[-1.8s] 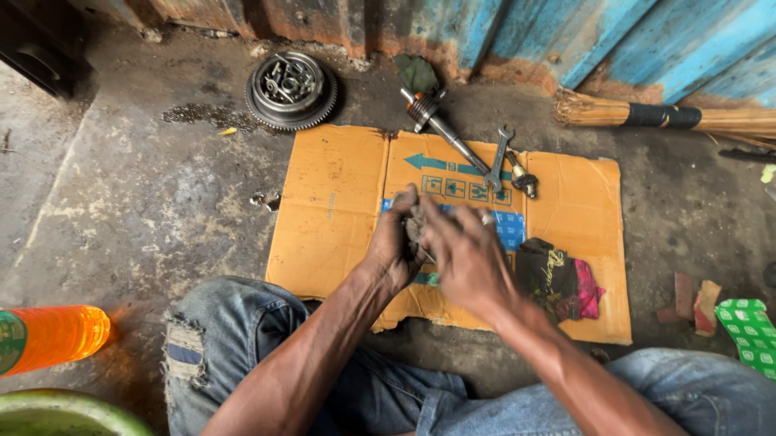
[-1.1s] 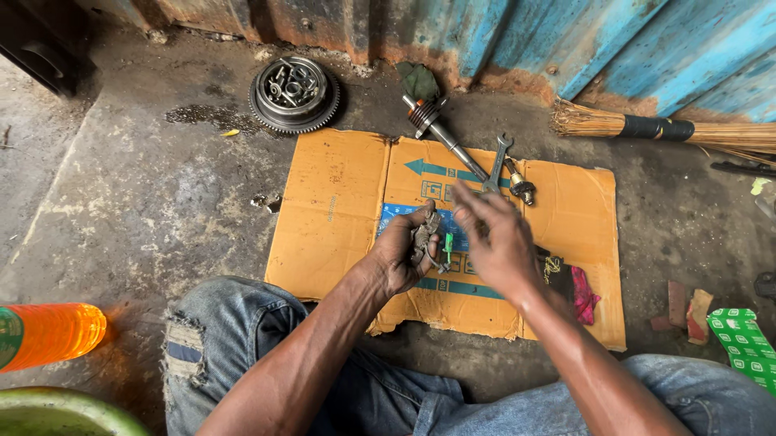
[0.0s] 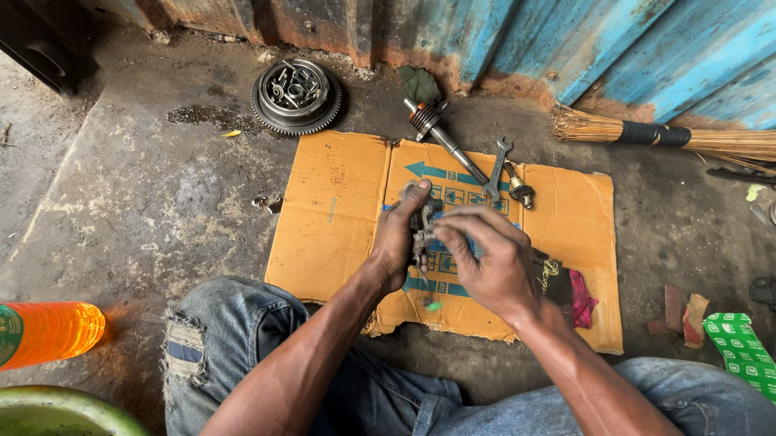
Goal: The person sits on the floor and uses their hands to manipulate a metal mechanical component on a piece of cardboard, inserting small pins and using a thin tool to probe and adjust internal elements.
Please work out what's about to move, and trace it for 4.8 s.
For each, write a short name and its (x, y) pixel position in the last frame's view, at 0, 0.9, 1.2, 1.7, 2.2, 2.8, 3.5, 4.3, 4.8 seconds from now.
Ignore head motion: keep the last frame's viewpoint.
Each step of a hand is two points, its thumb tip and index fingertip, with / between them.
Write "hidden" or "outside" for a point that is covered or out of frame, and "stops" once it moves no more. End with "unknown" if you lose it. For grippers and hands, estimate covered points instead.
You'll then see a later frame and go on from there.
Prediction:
grey metal engine part with green-tipped wire: (421, 233) (393, 206) (395, 204) (417, 214) (418, 214) (414, 215) (404, 215) (412, 217) (424, 229)
left hand: (421, 185)/(437, 216) (402, 181)/(396, 190) (405, 182)/(399, 186) (431, 192)/(429, 194) (429, 195)/(433, 203) (426, 189)/(415, 190) (411, 186)/(405, 197) (418, 194)/(413, 203) (422, 188)/(440, 202)
right hand: (441, 234)/(443, 224) (470, 223)/(449, 215) (475, 212)/(451, 202) (464, 241)/(437, 235) (463, 247)/(438, 235) (460, 232)/(432, 222) (457, 231)/(434, 221) (459, 228)/(432, 228) (465, 225)/(440, 215)

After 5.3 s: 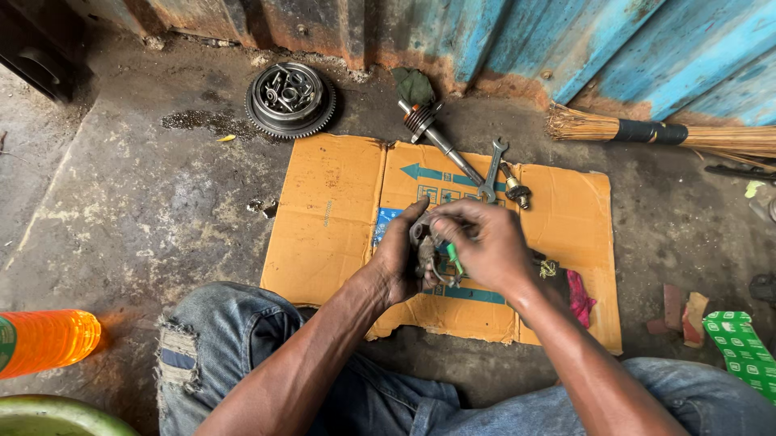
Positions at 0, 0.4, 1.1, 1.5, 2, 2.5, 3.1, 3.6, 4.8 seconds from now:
grey metal engine part with green-tipped wire: (428, 246) (444, 246) (416, 243) (418, 241) (425, 241) stops
left hand: (422, 201)/(442, 233) (443, 215)/(435, 241) (426, 220)/(419, 230) (427, 200)/(419, 240) (437, 211)/(432, 232) (438, 253)/(432, 244) (441, 246)/(432, 235) stops
right hand: (437, 226)/(433, 218) (459, 214)/(459, 210) (455, 224)/(448, 210) (454, 242)/(452, 214) (445, 236)/(446, 223) (449, 223)/(451, 213) (441, 226)/(443, 219) (442, 233)/(444, 223) (445, 236)/(453, 206)

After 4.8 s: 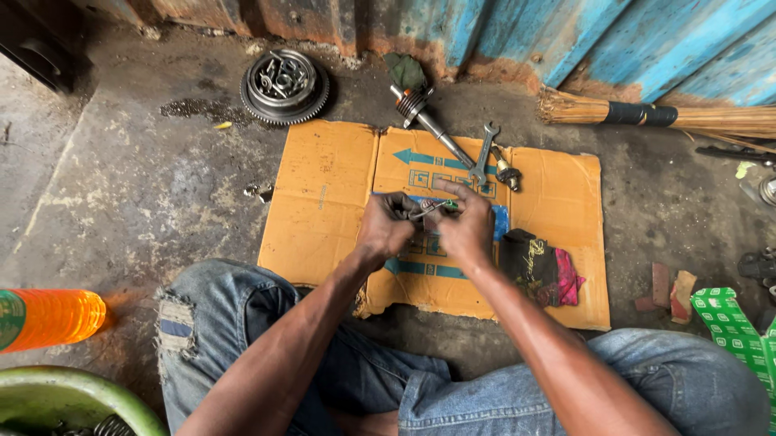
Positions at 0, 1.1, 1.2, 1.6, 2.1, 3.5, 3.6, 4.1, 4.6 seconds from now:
right hand: (433, 216)/(440, 187) (429, 202)/(430, 204) (430, 209)/(431, 206) (434, 197)/(431, 181) (434, 202)/(435, 196) (428, 206)/(429, 198) (432, 206)/(434, 196) (427, 198)/(425, 189) (426, 198)/(430, 194)

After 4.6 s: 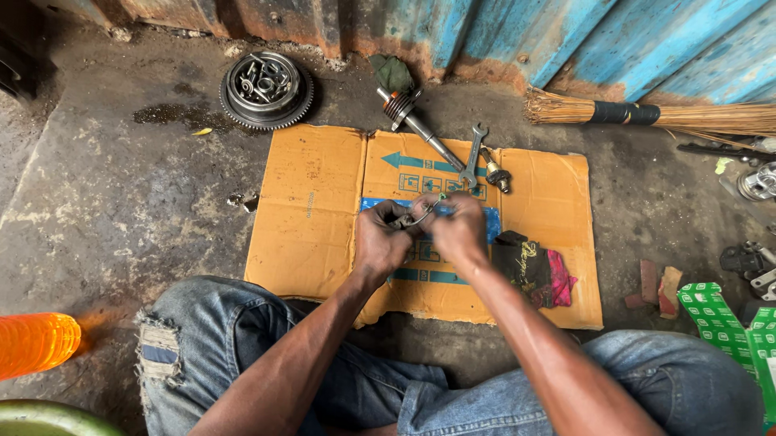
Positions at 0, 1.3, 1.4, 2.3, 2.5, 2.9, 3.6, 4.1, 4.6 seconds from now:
grey metal engine part with green-tipped wire: (406, 223) (412, 219) (404, 224) (409, 231) (410, 232) (405, 234) (411, 239) stops
flat steel blade with a hole: hidden hidden hidden (462, 241) (475, 187) (441, 193) (429, 193) (429, 202) (437, 198)
left hand: (425, 222)/(413, 224) (424, 225)/(412, 223) (425, 220)/(412, 223) (423, 234)/(413, 228) (424, 241)/(415, 233) (430, 247)/(420, 231) (426, 256)/(422, 241) stops
right hand: (420, 206)/(424, 201) (423, 199)/(422, 193) (418, 208)/(421, 200) (463, 254)/(475, 255) (462, 202)/(460, 206) (433, 207)/(428, 204) (426, 220)/(425, 217) (425, 230)/(423, 225) (429, 221)/(427, 220)

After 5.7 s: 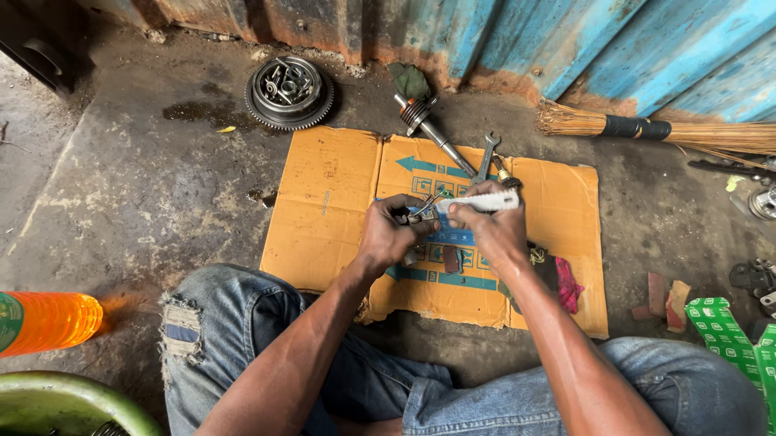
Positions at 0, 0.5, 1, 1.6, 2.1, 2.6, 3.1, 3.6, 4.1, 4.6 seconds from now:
flat steel blade with a hole: (478, 202) (470, 192) (467, 191) (465, 196) (457, 201) (456, 199) (466, 195) (474, 197) (470, 193) (475, 196)
right hand: (457, 208)/(462, 198) (449, 199)/(446, 191) (447, 199)/(445, 195) (444, 209)/(440, 205) (436, 213)/(434, 209) (439, 214)/(436, 211) (445, 204)/(441, 202) (453, 211)/(449, 201) (445, 207)/(442, 200) (451, 210)/(448, 202)

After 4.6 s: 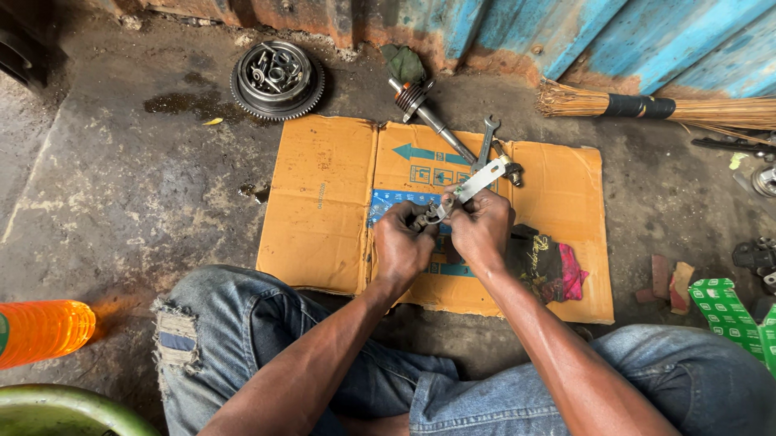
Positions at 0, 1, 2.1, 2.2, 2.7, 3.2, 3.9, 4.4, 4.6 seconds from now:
flat steel blade with a hole: (474, 184) (464, 186) (469, 197) (468, 198) (467, 195) (483, 184) (470, 179) (467, 183) (489, 160)

